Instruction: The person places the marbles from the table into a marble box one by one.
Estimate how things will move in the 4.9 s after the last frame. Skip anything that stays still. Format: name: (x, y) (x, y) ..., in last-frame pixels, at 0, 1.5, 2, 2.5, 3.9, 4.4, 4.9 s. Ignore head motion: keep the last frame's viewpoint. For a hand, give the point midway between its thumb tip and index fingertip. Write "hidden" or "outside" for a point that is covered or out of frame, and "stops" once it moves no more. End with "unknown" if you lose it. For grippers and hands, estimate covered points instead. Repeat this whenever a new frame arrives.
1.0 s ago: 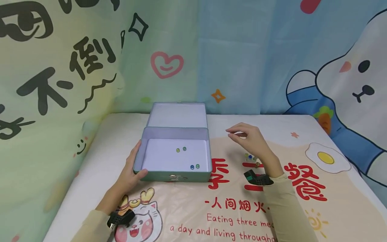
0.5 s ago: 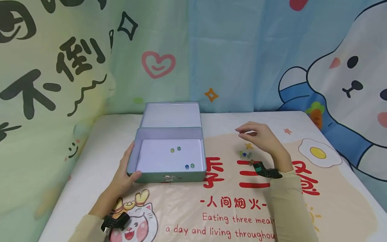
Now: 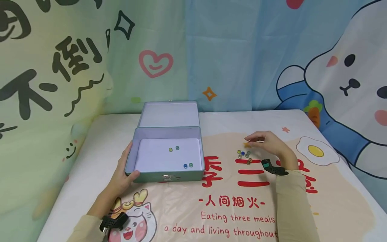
blue-green glass marble: (249, 153) (248, 152) (246, 151) (244, 149) (236, 146) stops
right hand: (250, 141) (250, 151) (248, 150) (247, 148) (239, 145) unknown

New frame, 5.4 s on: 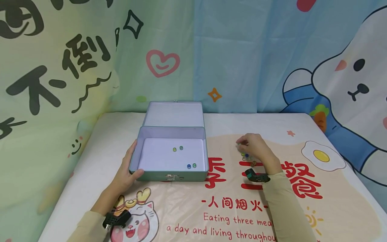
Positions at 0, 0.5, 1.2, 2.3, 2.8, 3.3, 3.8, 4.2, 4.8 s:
blue-green glass marble: (238, 145) (236, 143) (233, 142) (226, 142) (223, 143) (218, 144) (213, 147) (210, 148) (205, 147)
right hand: (241, 144) (239, 143) (235, 142) (228, 141) (225, 143) (221, 144) (216, 147) (213, 148) (208, 148)

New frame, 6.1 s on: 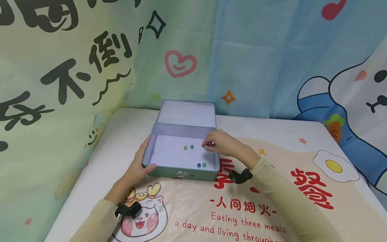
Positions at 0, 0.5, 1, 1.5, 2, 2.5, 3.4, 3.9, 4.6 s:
blue-green glass marble: (205, 148) (202, 148) (196, 145) (192, 142) (189, 140) (190, 142) (193, 144) stops
right hand: (209, 148) (205, 149) (201, 146) (196, 143) (193, 140) (194, 142) stops

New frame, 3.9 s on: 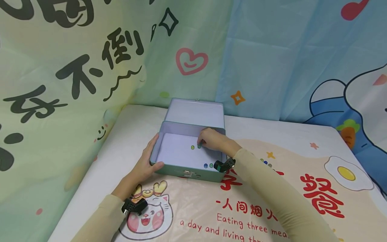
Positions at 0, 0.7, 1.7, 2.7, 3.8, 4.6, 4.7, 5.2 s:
right hand: (205, 144) (204, 143) (218, 138) (252, 135) (280, 141) (282, 157) (282, 159) (280, 167)

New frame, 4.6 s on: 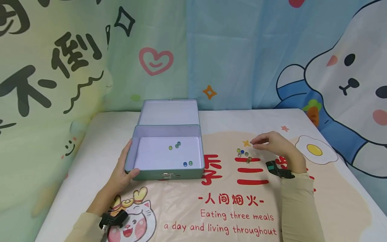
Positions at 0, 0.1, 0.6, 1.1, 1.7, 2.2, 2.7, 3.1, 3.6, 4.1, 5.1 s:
yellow-green glass marble: (250, 159) (250, 159) (250, 159) (249, 158) (249, 158) (249, 158) (249, 157) (249, 157) (249, 158) (249, 158) (242, 155)
right hand: (255, 144) (255, 147) (254, 154) (252, 156) (252, 157) (251, 157) (252, 157) (252, 158) (252, 159) (253, 159) (245, 154)

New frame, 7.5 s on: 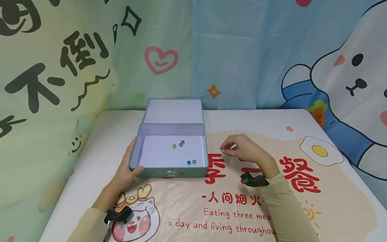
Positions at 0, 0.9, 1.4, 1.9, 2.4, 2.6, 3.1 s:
yellow-green glass marble: (222, 151) (214, 149) (208, 149) (203, 149) (199, 148) (196, 147) (189, 143)
right hand: (226, 150) (218, 150) (212, 150) (206, 150) (202, 149) (200, 148) (193, 144)

